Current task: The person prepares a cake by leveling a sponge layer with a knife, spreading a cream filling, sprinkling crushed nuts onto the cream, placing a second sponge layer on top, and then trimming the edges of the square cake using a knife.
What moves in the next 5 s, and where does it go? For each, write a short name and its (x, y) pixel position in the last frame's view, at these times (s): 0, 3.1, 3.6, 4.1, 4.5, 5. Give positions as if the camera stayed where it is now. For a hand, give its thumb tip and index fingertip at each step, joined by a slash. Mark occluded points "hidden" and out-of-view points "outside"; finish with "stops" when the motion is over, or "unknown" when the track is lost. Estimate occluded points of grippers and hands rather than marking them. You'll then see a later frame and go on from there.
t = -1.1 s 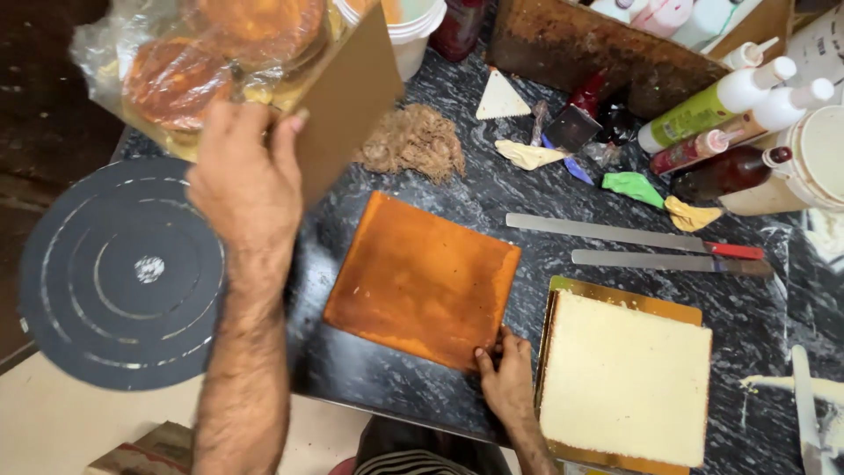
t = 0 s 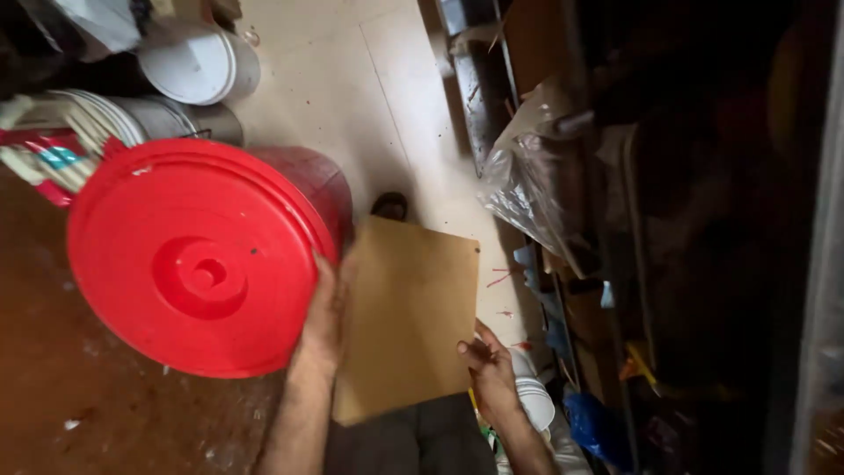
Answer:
white bucket of crushed nuts: hidden (469, 471) (438, 440) (472, 368) (551, 395) (455, 283)
white lid with a brown speck: hidden outside (432, 439) (455, 378) (552, 396) (592, 278)
right hand: (463, 342)/(467, 311) outside (420, 433)/(434, 426) (457, 426)/(459, 413) outside outside

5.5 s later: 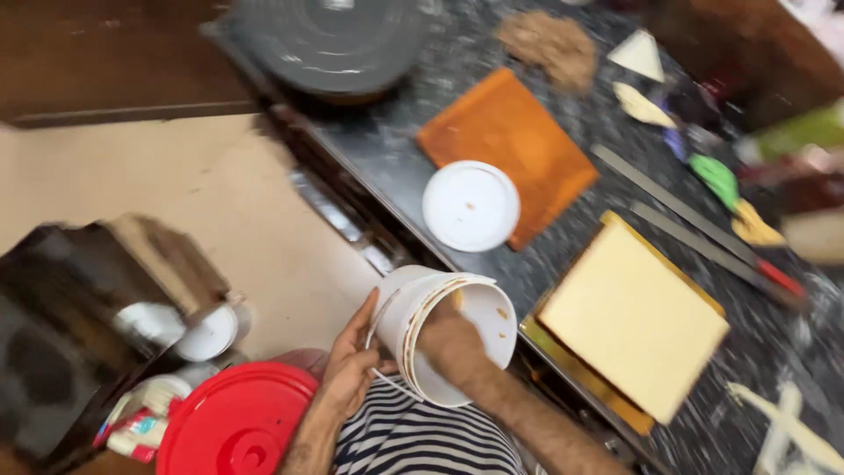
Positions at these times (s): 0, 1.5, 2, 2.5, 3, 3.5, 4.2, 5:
white bucket of crushed nuts: (446, 336) (432, 258) (397, 255) (381, 252) (368, 254) (390, 248) (380, 251) (384, 255)
left hand: (382, 364)/(377, 298) (381, 317)/(375, 252) (354, 317)/(349, 254) (339, 319)/(333, 257) (330, 326)/(325, 266) (346, 321)/(347, 250) (345, 317)/(345, 259) (353, 320)/(352, 258)
right hand: (417, 348)/(412, 321) (661, 328)/(657, 323) (666, 345)/(658, 340) (624, 315)/(616, 311) (653, 258)/(646, 253) (699, 365)/(692, 361) (703, 339)/(696, 332) (662, 391)/(656, 389)

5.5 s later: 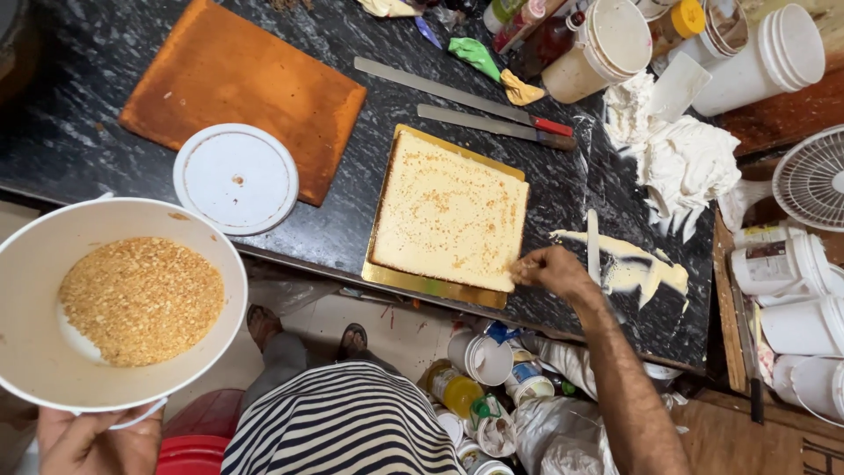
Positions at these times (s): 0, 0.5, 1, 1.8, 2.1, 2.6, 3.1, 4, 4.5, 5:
white bucket of crushed nuts: (116, 306) (127, 312) (87, 330) (89, 286) (62, 322) (106, 295) (131, 304) (205, 351) (351, 394) (430, 442)
white lid with a brown speck: (236, 178) (236, 178) (236, 178) (236, 178) (236, 178) (236, 178) (236, 178) (243, 194) (376, 402) (444, 449)
left hand: (119, 399)/(78, 330) (119, 420)/(93, 363) (90, 440)/(43, 381) (105, 387)/(72, 313) (90, 413)/(46, 339) (113, 404)/(82, 316) (120, 410)/(95, 333) (142, 422)/(134, 359) (303, 380)/(317, 354) (442, 421)/(441, 403)
right hand: (517, 268)/(514, 272) (443, 258)/(443, 256) (429, 203)/(423, 206) (488, 170)/(479, 167) (506, 182)/(503, 176) (533, 235)/(524, 229) (485, 189)/(483, 183) (290, 276)/(266, 253) (382, 388)/(418, 346) (439, 463)/(428, 469)

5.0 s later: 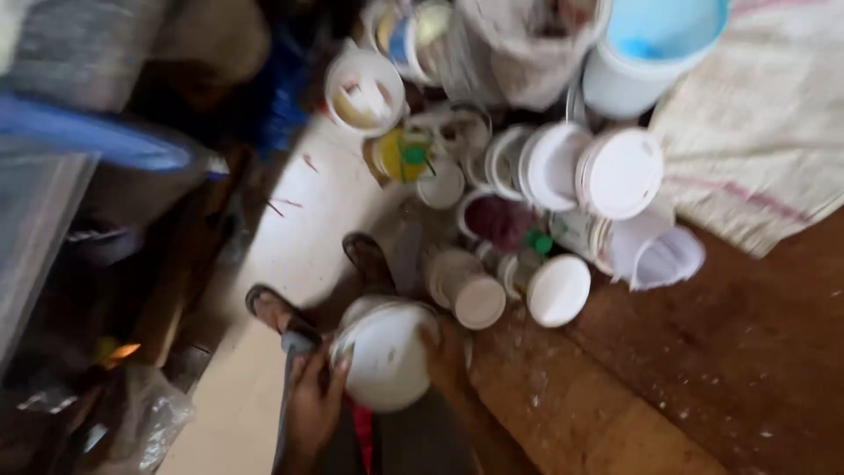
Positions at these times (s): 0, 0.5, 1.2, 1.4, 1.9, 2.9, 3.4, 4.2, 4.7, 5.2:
white bucket of crushed nuts: (384, 348) (453, 183) (458, 171) (458, 171) (458, 171) (458, 171) (458, 171) (458, 171) (458, 171) hidden
white lid with a brown speck: (389, 356) (458, 183) (462, 170) (462, 170) (462, 170) (462, 170) (462, 170) (462, 170) (462, 170) hidden
large white lid with stained rim: (559, 290) (559, 290) (568, 278) (583, 291) (570, 274) (578, 273) (509, 264) (437, 267) (439, 234) (493, 174)
white lidded bucket with label: (527, 280) (527, 280) (527, 280) (527, 280) (527, 280) (527, 280) (527, 280) (580, 325) (514, 247) (511, 166)
left hand: (345, 364)/(330, 342) (321, 397)/(323, 403) (346, 358)/(337, 339) (328, 363)/(323, 346) (347, 352)/(342, 332) (419, 312)/(413, 297) (491, 293)/(474, 261) (398, 282)/(384, 258) (400, 260)/(383, 234) (452, 207)/(440, 176)
right hand: (421, 324)/(429, 324) (455, 205)/(452, 203) (553, 315)/(548, 309) (549, 342)/(542, 333) (550, 297)/(549, 291) (572, 307)/(565, 300) (521, 307)/(513, 304) (587, 341)/(584, 332) (529, 272)/(527, 263) (515, 207)/(513, 206)

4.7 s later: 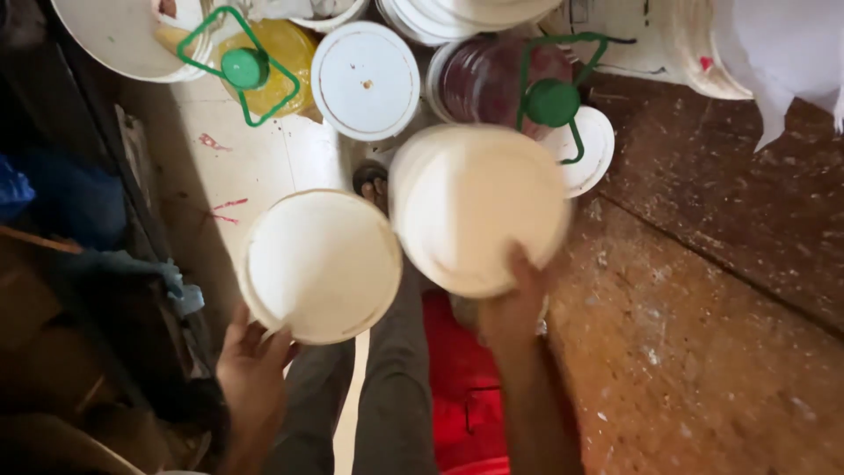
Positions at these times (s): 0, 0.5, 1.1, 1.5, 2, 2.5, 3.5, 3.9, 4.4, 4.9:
large white lid with stained rim: (322, 265) (316, 132) (361, 62) (381, 65) (381, 65) (381, 65) (346, 89) (378, 190) (464, 261) (593, 223)
white lidded bucket with label: (477, 208) (401, 71) stops
white lidded bucket: (580, 149) (580, 149) (579, 147) (608, 166) (637, 143) (591, 148) (548, 132) stops
small white bucket of pale paste: (503, 234) (503, 234) (503, 234) (503, 234) (503, 234) (503, 234) (644, 153) (649, 148) stops
small plain white lid: (509, 241) (509, 241) (509, 241) (509, 241) (509, 241) (509, 241) (668, 159) (672, 148) stops
left hand: (287, 330)/(253, 295) (286, 233)/(241, 184) (334, 162)/(287, 126) (294, 159)/(290, 142) (266, 160)/(279, 147) (302, 147)/(309, 136) (287, 174)/(299, 164) (303, 248)/(312, 230) (385, 294)/(395, 273) (395, 297)/(393, 257)
right hand: (516, 251)/(521, 219) (451, 132)/(457, 122) (582, 169)/(574, 162) (638, 198)/(617, 175) (651, 184)/(654, 170) (599, 190)/(593, 185) (672, 190)/(641, 171) (605, 240)/(587, 237) (502, 313)/(501, 294) (589, 281)/(585, 269)

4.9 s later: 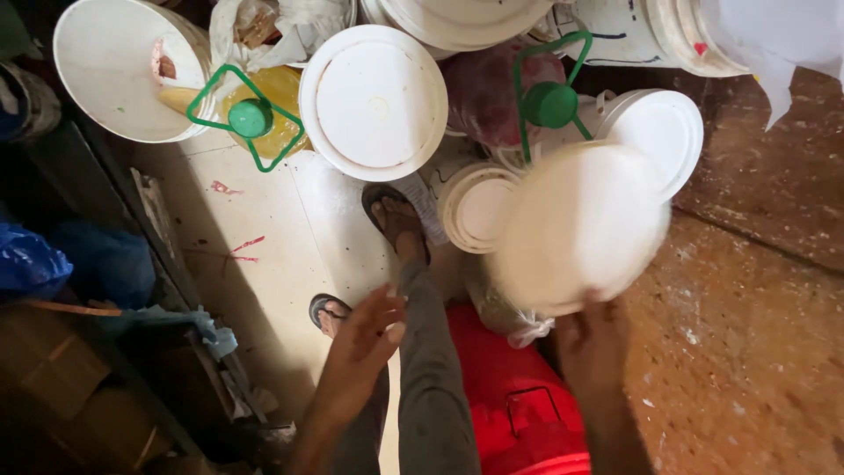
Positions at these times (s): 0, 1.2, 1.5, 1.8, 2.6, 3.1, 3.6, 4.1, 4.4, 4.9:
large white lid with stained rim: (580, 227) (310, 228) (311, 194) (363, 123) (359, 116) stops
small white bucket of pale paste: (638, 140) (638, 140) (638, 140) (638, 140) (638, 140) (638, 140) (638, 140) (638, 140) (638, 140) (546, 230)
small plain white lid: (655, 139) (657, 140) (723, 153) (509, 267) (419, 260) (426, 230) (452, 230) (477, 201) (501, 187) (501, 187)
small white lid with dirty groove: (480, 208) (480, 208) (480, 208) (480, 208) (480, 208) (480, 208) (487, 192) (529, 236) (584, 282) (611, 309)
left hand: (398, 331)/(391, 291) (282, 296)/(262, 260) (286, 263)/(267, 227) (342, 179)/(303, 148) (394, 257)/(385, 249) (397, 228)/(390, 219) (433, 218)/(429, 207) (441, 202)/(416, 191) (538, 197)/(520, 167) (488, 252)/(479, 210)
right hand: (584, 285)/(579, 274) (622, 192)/(646, 178) (677, 213)/(719, 207) (497, 319)/(512, 303) (484, 237)/(503, 231) (516, 262)/(525, 259) (491, 227)/(497, 228) (533, 260)/(534, 248) (565, 305)/(560, 296) (596, 346)/(600, 322)

